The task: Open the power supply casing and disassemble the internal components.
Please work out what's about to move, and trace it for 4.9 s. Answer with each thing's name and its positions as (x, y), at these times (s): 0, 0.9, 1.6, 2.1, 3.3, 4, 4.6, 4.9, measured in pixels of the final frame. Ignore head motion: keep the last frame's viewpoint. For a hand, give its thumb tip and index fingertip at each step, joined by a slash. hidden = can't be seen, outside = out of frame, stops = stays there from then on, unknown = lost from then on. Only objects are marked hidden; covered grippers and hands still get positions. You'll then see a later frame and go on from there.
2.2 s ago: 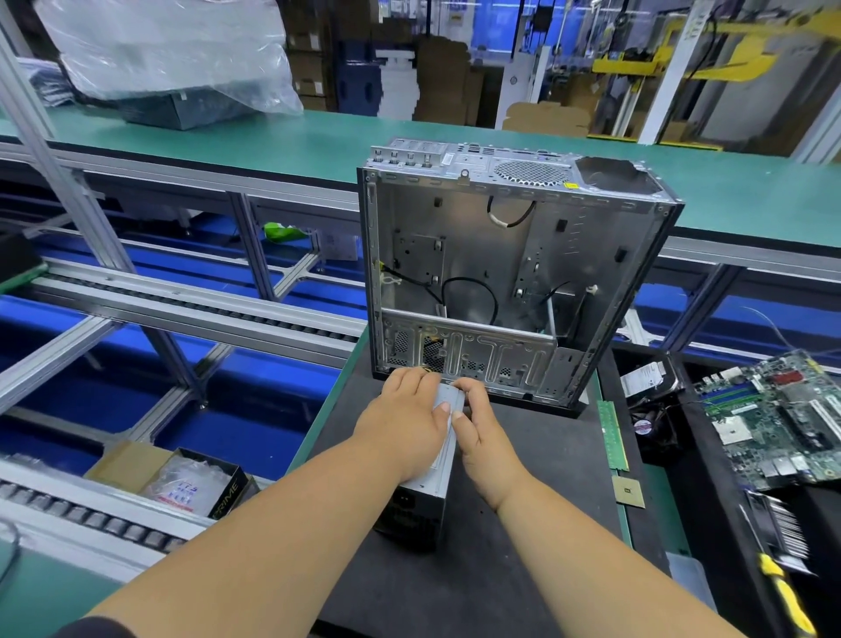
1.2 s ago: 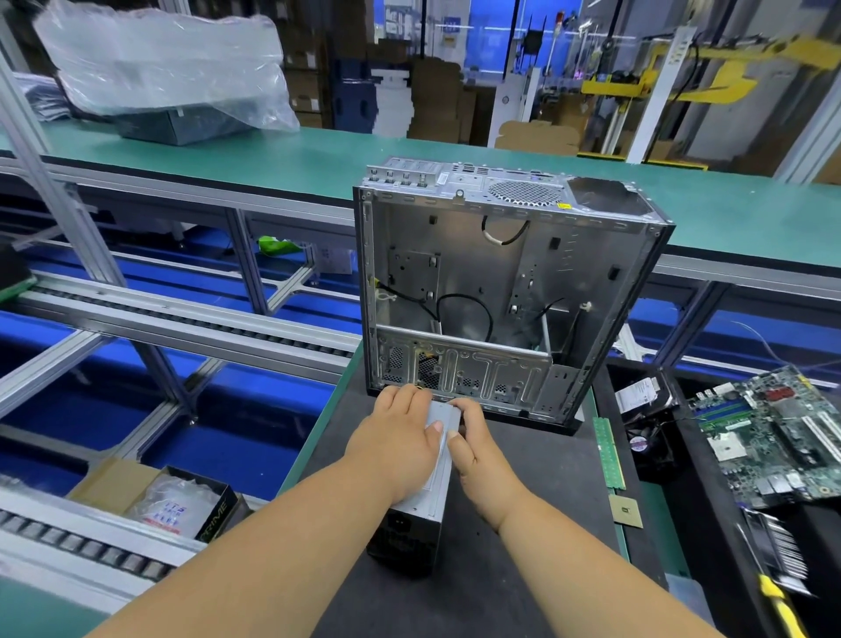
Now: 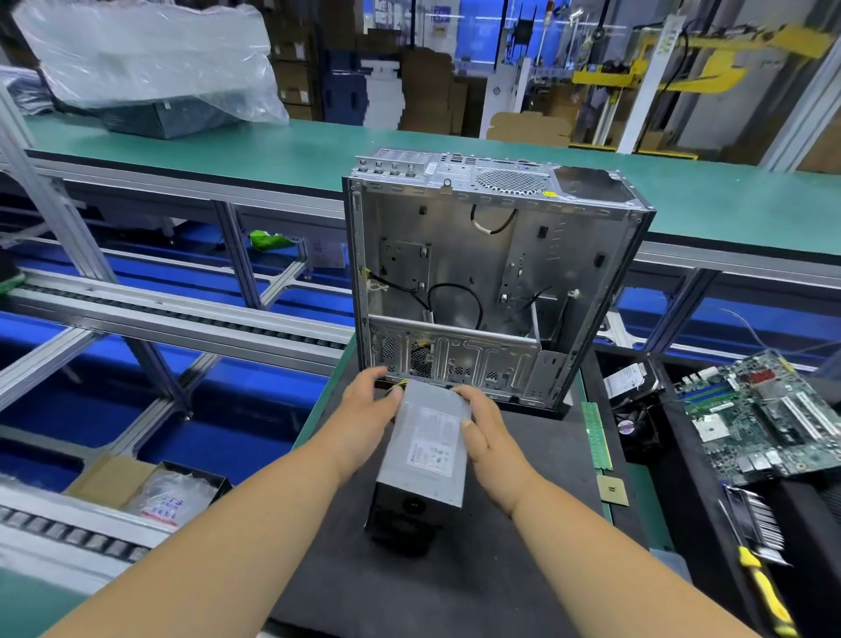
power supply unit with circuit board and wires: (417, 484) (494, 519) (494, 520) (483, 519) (480, 517) (480, 518) stops
grey U-shaped metal power supply cover: (426, 442) (508, 487) (508, 490) (496, 491) (481, 478) (482, 478) (489, 488) (491, 488)
left hand: (396, 383)/(388, 362) (464, 446)/(446, 472) (487, 451)/(469, 471) (477, 432)/(467, 470) (468, 430)/(455, 455) (472, 428)/(450, 450) (462, 457)/(461, 483) (473, 458)/(464, 480)
right hand: (460, 422)/(449, 391) (524, 465)/(519, 496) (512, 463)/(509, 485) (499, 468)/(500, 484) (492, 449)/(491, 467) (500, 451)/(500, 464) (507, 471)/(509, 484) (497, 470)/(497, 482)

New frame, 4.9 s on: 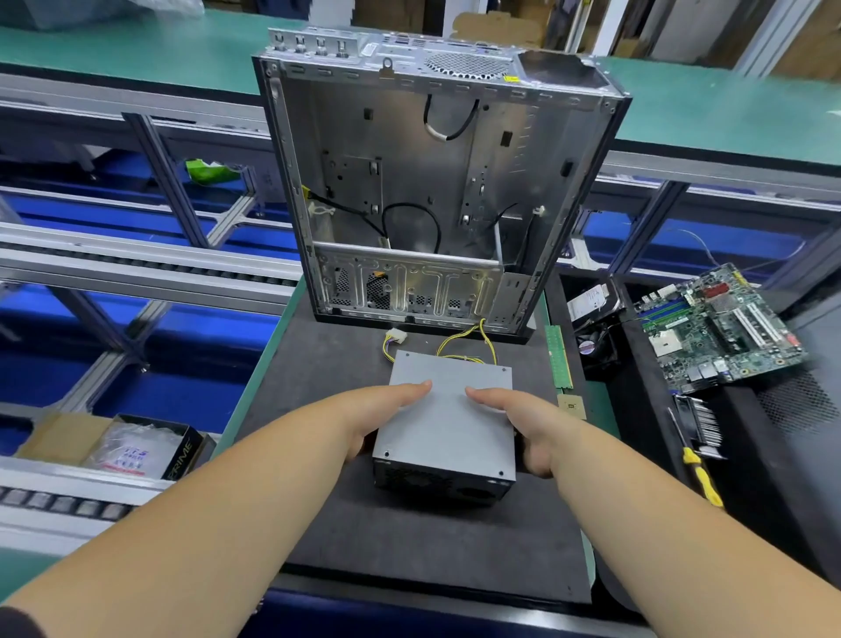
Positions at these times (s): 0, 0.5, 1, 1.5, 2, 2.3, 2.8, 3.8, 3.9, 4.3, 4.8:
power supply unit with circuit board and wires: (444, 449) (444, 431) stops
grey U-shaped metal power supply cover: (447, 414) (449, 389) (392, 311) (297, 368) (283, 347) (294, 346) (308, 343) (320, 354) stops
left hand: (434, 386)/(426, 408) (419, 382)/(417, 390) (339, 321)/(367, 330) (259, 377)/(283, 370) (240, 372)/(254, 374) (232, 339)/(273, 364) (248, 328)/(274, 359) (329, 316)/(341, 311) (361, 329)/(375, 325) (492, 368)/(511, 368) (579, 396)/(603, 398)
right hand: (459, 396)/(459, 408) (481, 380)/(492, 405) (451, 295)/(438, 297) (297, 375)/(286, 354) (265, 377)/(251, 365) (302, 378)/(278, 370) (306, 382)/(281, 373) (385, 337)/(382, 338) (421, 340)/(418, 343) (594, 390)/(589, 389) (692, 437)/(697, 437)

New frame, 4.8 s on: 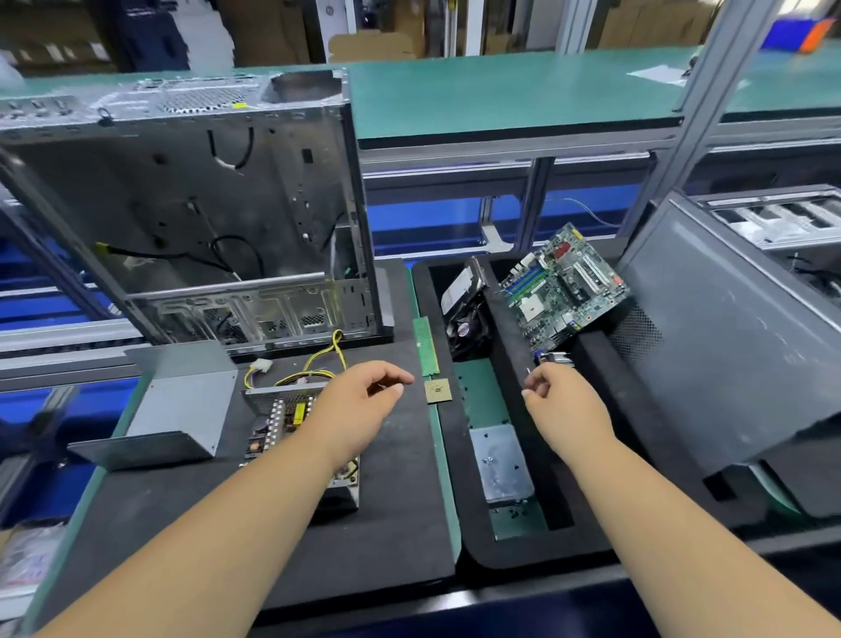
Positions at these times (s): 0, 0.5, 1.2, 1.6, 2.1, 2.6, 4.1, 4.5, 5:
power supply unit with circuit board and wires: (302, 441) (302, 441) (302, 441) (300, 446) (313, 446) (317, 450) (307, 451) stops
yellow and black screwdriver: (548, 411) (545, 410) (437, 375) (358, 353) (335, 345) (360, 350) (324, 416) (324, 413) (339, 397)
left hand: (396, 383)/(413, 380) (379, 397)/(397, 391) (288, 415)/(299, 401) (237, 410)/(239, 379) (228, 395)/(238, 368) (262, 398)/(271, 379) (246, 433)/(237, 421) (246, 509)/(263, 414) (253, 486)/(247, 443)
right hand: (528, 392)/(529, 390) (541, 420)/(555, 409) (419, 388)/(429, 389) (328, 368)/(351, 359) (321, 379)/(334, 338) (351, 362)/(343, 364) (333, 424)/(288, 404) (331, 426)/(292, 398) (330, 416)/(314, 418)

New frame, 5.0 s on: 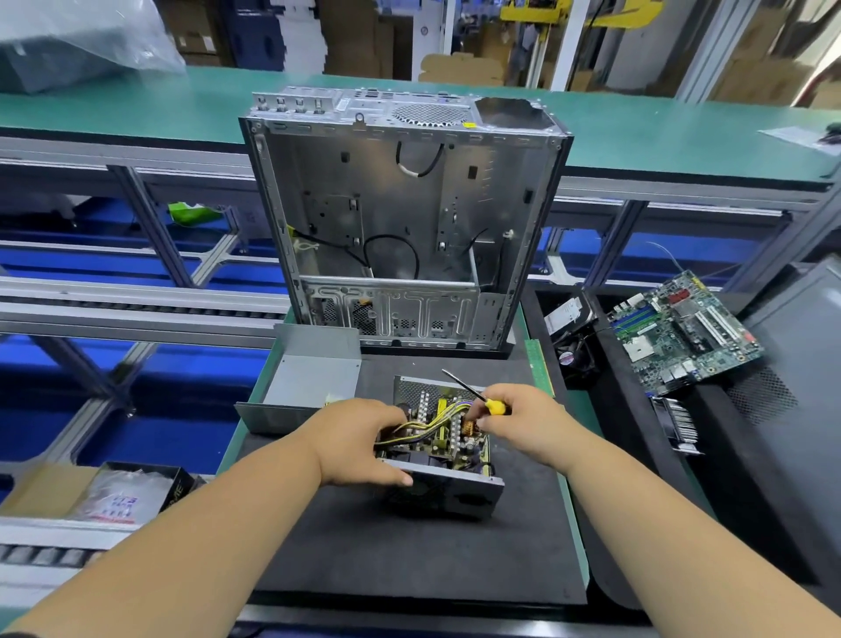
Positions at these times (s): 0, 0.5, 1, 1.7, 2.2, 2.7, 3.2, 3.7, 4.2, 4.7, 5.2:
power supply unit with circuit board and wires: (443, 447) (446, 422) (438, 404) (442, 409) (442, 412) stops
yellow and black screwdriver: (495, 406) (511, 391) (496, 353) (534, 325) (514, 313) (509, 316) (511, 317) (509, 316) (509, 314) (498, 314) (490, 316)
left hand: (410, 476)/(397, 434) (423, 412)/(409, 400) (410, 360)/(389, 374) (481, 360)/(491, 329) (491, 385)/(487, 368) (482, 382)/(488, 370) (480, 381)/(486, 371) (480, 381)/(485, 373) (478, 381)/(485, 373) (485, 378)/(482, 372) (485, 378)/(482, 372)
right hand: (482, 423)/(472, 423) (476, 407)/(507, 412) (469, 358)/(475, 367) (535, 326)/(539, 316) (510, 294)/(515, 267) (506, 303)/(508, 277) (509, 303)/(511, 279) (497, 288)/(497, 276) (504, 284)/(515, 266) (508, 280)/(493, 265) (500, 261)/(489, 278)

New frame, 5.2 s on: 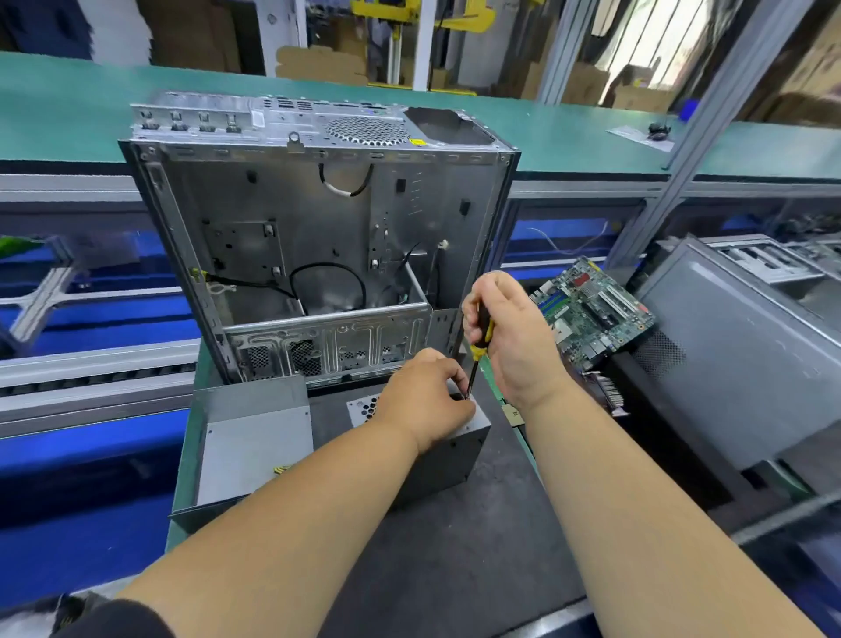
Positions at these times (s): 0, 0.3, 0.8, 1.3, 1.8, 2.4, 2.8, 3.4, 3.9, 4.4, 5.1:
yellow and black screwdriver: (480, 345) (492, 340) (493, 341) (501, 338) (498, 340) (491, 335) (488, 335) (492, 333) (487, 334) stops
left hand: (467, 401)/(463, 397) (464, 402)/(466, 393) (464, 402)/(471, 396) (479, 400)/(483, 393) (476, 398)/(468, 394) stops
right hand: (478, 285)/(472, 305) (497, 285)/(492, 298) (494, 278)/(475, 310) (499, 287)/(500, 307) (490, 285)/(488, 307) (483, 267)/(478, 305) (477, 283)/(469, 300) (488, 277)/(489, 297) (482, 262)/(472, 303) (477, 274)/(463, 302) (485, 271)/(469, 294)

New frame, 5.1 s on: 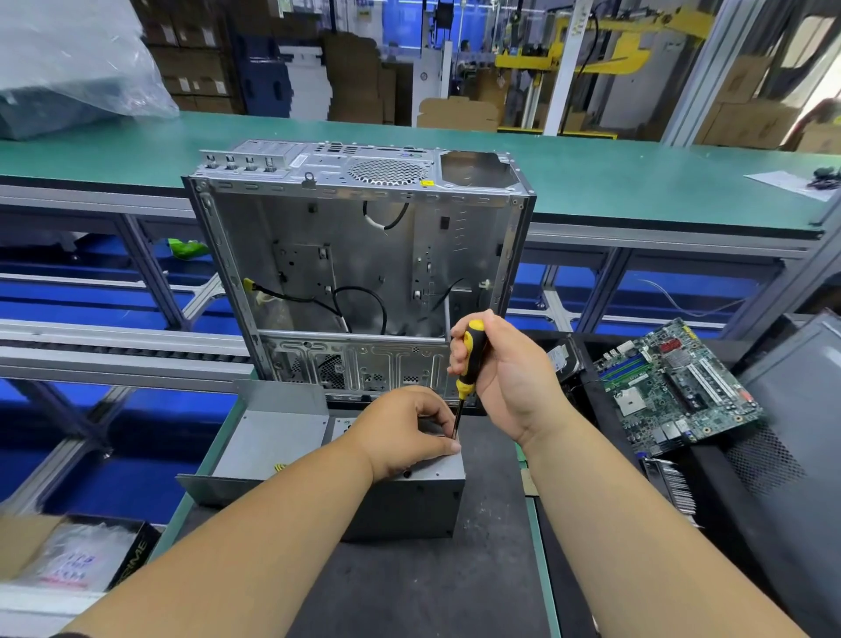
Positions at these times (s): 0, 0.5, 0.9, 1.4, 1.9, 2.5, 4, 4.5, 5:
right hand: (480, 315)/(454, 335) (461, 319)/(451, 334) (461, 317)/(439, 333) (474, 312)/(446, 337) (461, 326)/(445, 338) (460, 319)/(452, 335) (458, 324)/(457, 337) (465, 318)/(447, 335) (466, 314)/(434, 333)

